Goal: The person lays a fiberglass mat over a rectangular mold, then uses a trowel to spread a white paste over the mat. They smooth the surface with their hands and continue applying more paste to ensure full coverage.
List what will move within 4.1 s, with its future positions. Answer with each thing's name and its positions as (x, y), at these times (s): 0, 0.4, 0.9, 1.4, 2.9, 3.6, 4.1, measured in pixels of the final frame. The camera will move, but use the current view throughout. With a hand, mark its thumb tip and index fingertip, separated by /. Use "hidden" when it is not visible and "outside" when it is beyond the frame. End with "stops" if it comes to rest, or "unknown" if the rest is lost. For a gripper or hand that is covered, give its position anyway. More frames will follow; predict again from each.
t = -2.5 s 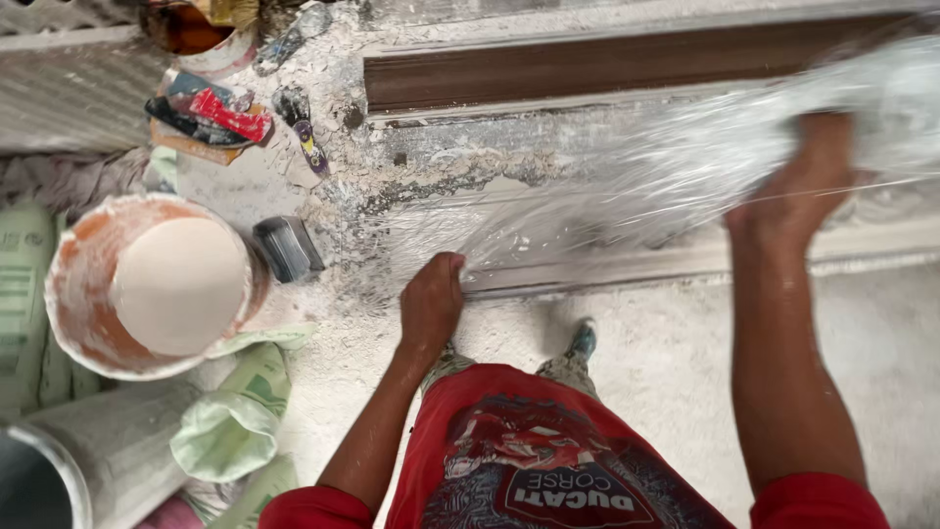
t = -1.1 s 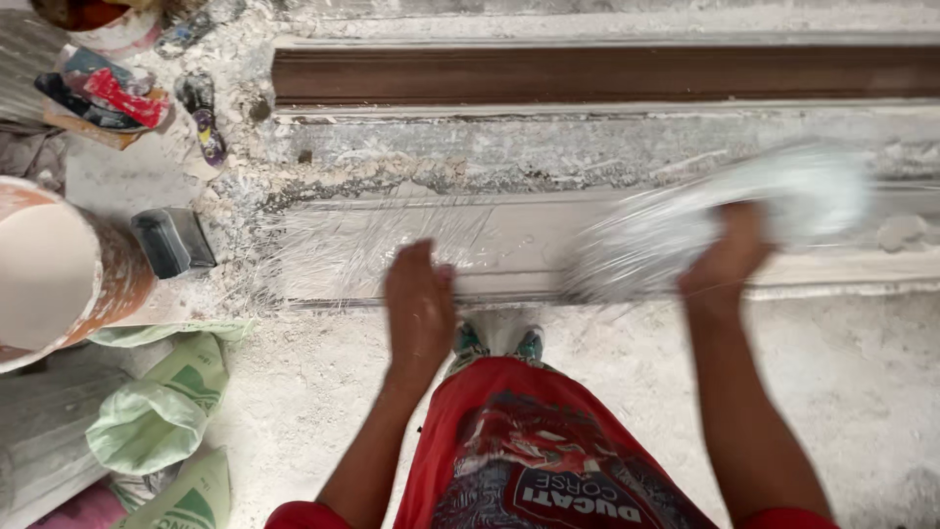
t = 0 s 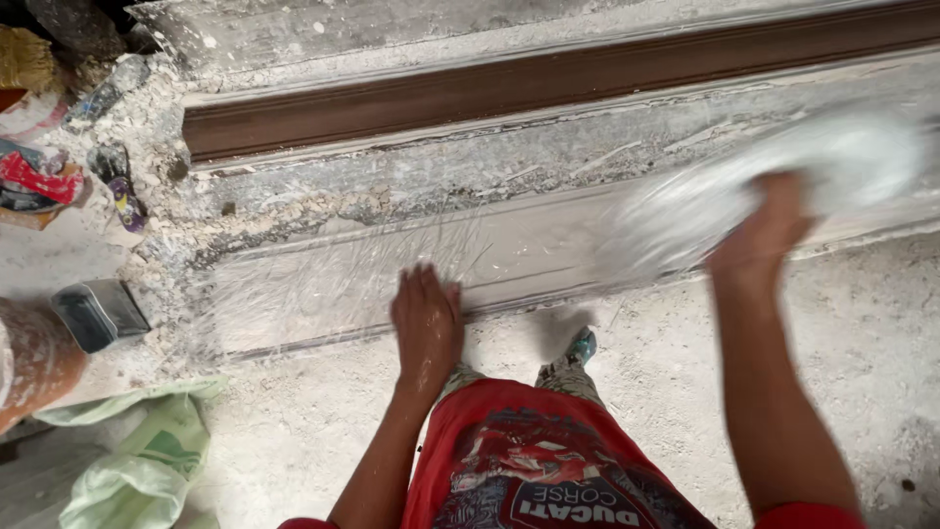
bundle of white fiberglass strands: (778, 179) (835, 105) (795, 127) (743, 184) outside (936, 144) outside
left hand: (455, 285)/(429, 264) (499, 272)/(494, 276) (599, 271)/(602, 263) (664, 271)/(671, 254) (635, 254)/(603, 253) (742, 237)/(722, 214) (742, 223)/(719, 207)
right hand: (778, 172)/(775, 172) (850, 93)/(845, 110) (811, 116)/(796, 99) (740, 183)/(731, 187) outside outside/(938, 149) outside

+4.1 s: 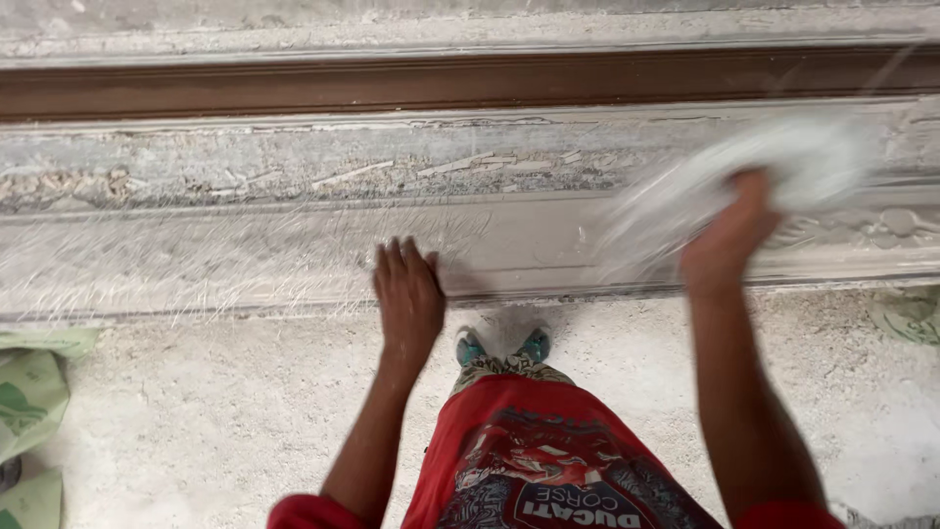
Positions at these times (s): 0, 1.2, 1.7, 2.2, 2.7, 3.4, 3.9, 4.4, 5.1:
bundle of white fiberglass strands: (749, 176) (934, 151) (930, 116) (842, 171) (788, 232) (921, 199) (841, 205) (861, 201) outside
left hand: (440, 255)/(426, 236) (498, 261)/(480, 251) (561, 252)/(561, 250) (667, 258)/(660, 263) (702, 290)/(706, 282) (730, 264)/(730, 259) (809, 282)/(800, 284) (885, 266)/(873, 256) (874, 265)/(851, 266)
right hand: (751, 164)/(728, 179) (927, 143)/(917, 144) (939, 106)/(922, 107) (847, 176)/(831, 179) (791, 229)/(778, 236) (920, 195)/(890, 205) (817, 229)/(818, 248) (892, 208)/(880, 200) outside

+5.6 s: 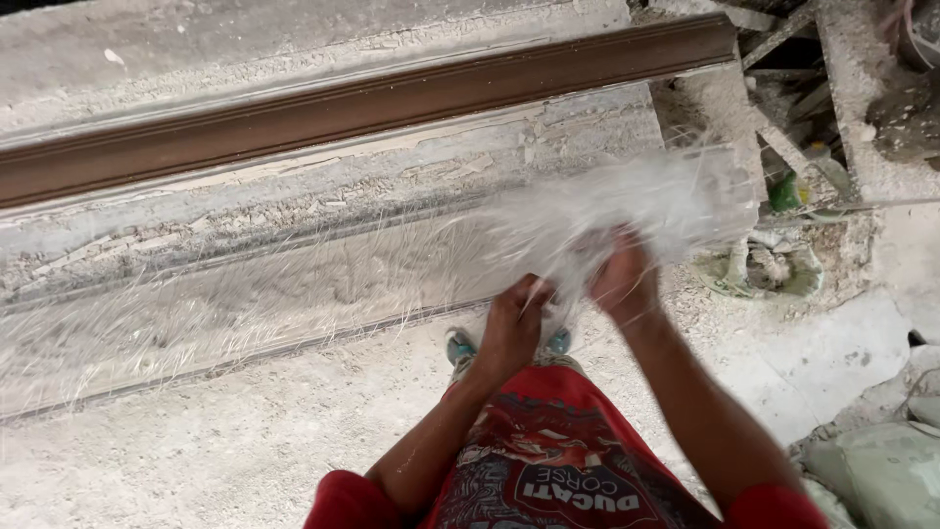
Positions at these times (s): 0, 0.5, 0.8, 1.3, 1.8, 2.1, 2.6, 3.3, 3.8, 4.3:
bundle of white fiberglass strands: (617, 217) (661, 197) (873, 49) (841, 61) (804, 122) outside outside outside outside outside
left hand: (536, 289)/(540, 289) (571, 276)/(561, 257) (549, 251)/(537, 258) (604, 246)/(603, 253) (682, 233)/(680, 240) (584, 245)/(568, 236) (630, 223)/(610, 231) (706, 168)/(682, 183) (736, 170)/(714, 159) (676, 196)/(651, 192)
right hand: (630, 213)/(628, 213) (654, 215)/(658, 199) (823, 90)/(799, 74) (814, 86)/(781, 105) (794, 126)/(758, 140) outside/(912, 32) outside/(939, 55) outside outside/(908, 133) outside

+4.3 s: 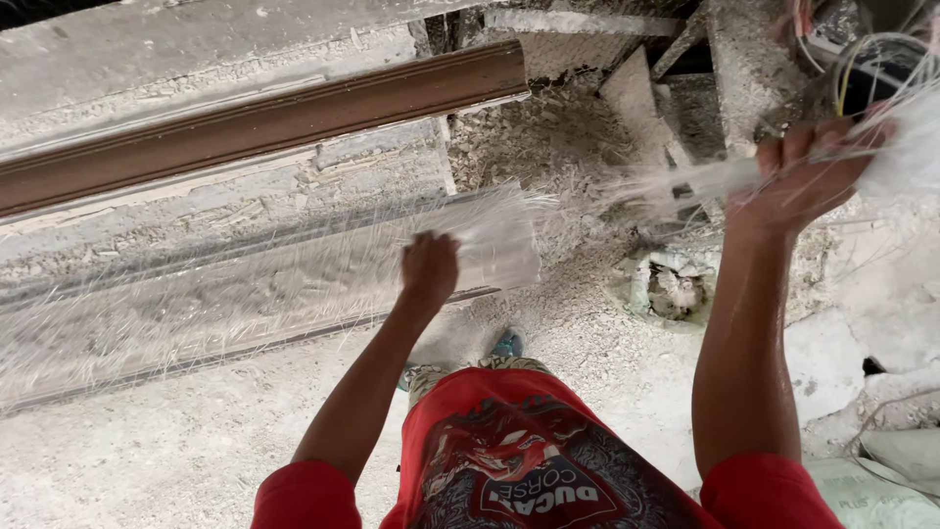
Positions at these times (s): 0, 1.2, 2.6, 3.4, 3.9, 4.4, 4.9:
bundle of white fiberglass strands: (852, 150) (768, 176) (719, 102) (556, 128) (153, 227) (5, 194) outside
left hand: (467, 237)/(451, 231) (489, 265)/(487, 270) (369, 272)/(368, 280) (134, 315)/(136, 313) outside outside outside
right hand: (890, 141)/(832, 131) (768, 171)/(745, 152) (740, 88)/(729, 63) (574, 114)/(551, 108) (128, 218)/(131, 214) outside outside

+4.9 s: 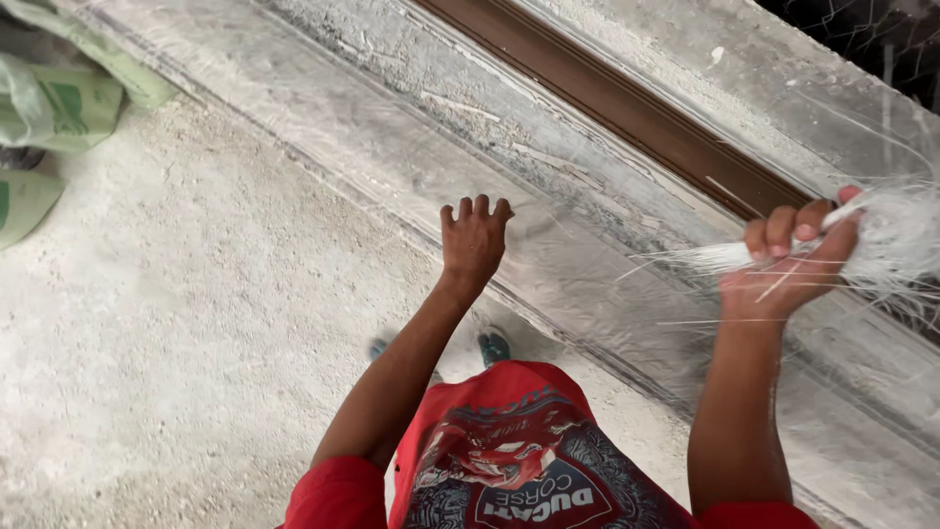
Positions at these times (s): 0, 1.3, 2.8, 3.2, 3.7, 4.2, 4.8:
bundle of white fiberglass strands: (852, 235) (487, 44) outside outside outside hidden hidden
left hand: (502, 220)/(496, 211) (250, 72)/(252, 76) outside outside outside outside outside
right hand: (856, 216)/(841, 204) (485, 24)/(482, 11) outside outside outside outside outside

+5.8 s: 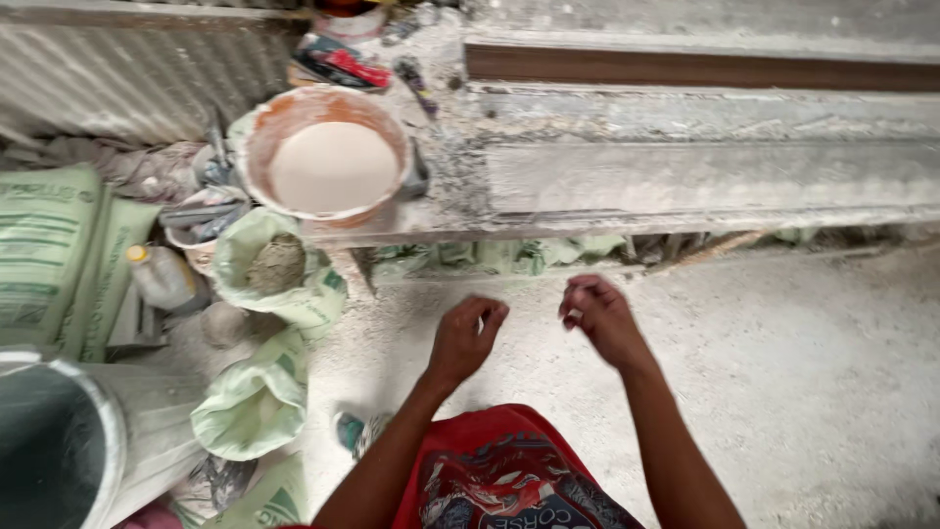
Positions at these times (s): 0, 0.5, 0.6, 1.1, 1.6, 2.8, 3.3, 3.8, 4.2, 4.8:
dark rectangular plastic scoop: (416, 176) (416, 176) (416, 176) (394, 180) (434, 129) (329, 191) (316, 152) (326, 138) (450, 113) (495, 171)
left hand: (502, 308)/(500, 309) (561, 194)/(548, 166) (545, 204)/(525, 176) (388, 195)/(386, 200) (410, 150)/(407, 145) (328, 182)/(317, 190) (295, 174)/(287, 162) (299, 157)/(291, 145) (418, 124)/(412, 113) (471, 173)/(466, 164)
right hand: (573, 290)/(568, 283) (704, 188)/(710, 179) (707, 211)/(711, 203) (618, 201)/(609, 194) (599, 168)/(586, 166) (568, 186)/(555, 184) (566, 186)/(554, 184) (570, 189)/(559, 187) (634, 211)/(624, 205) (696, 246)/(686, 238)

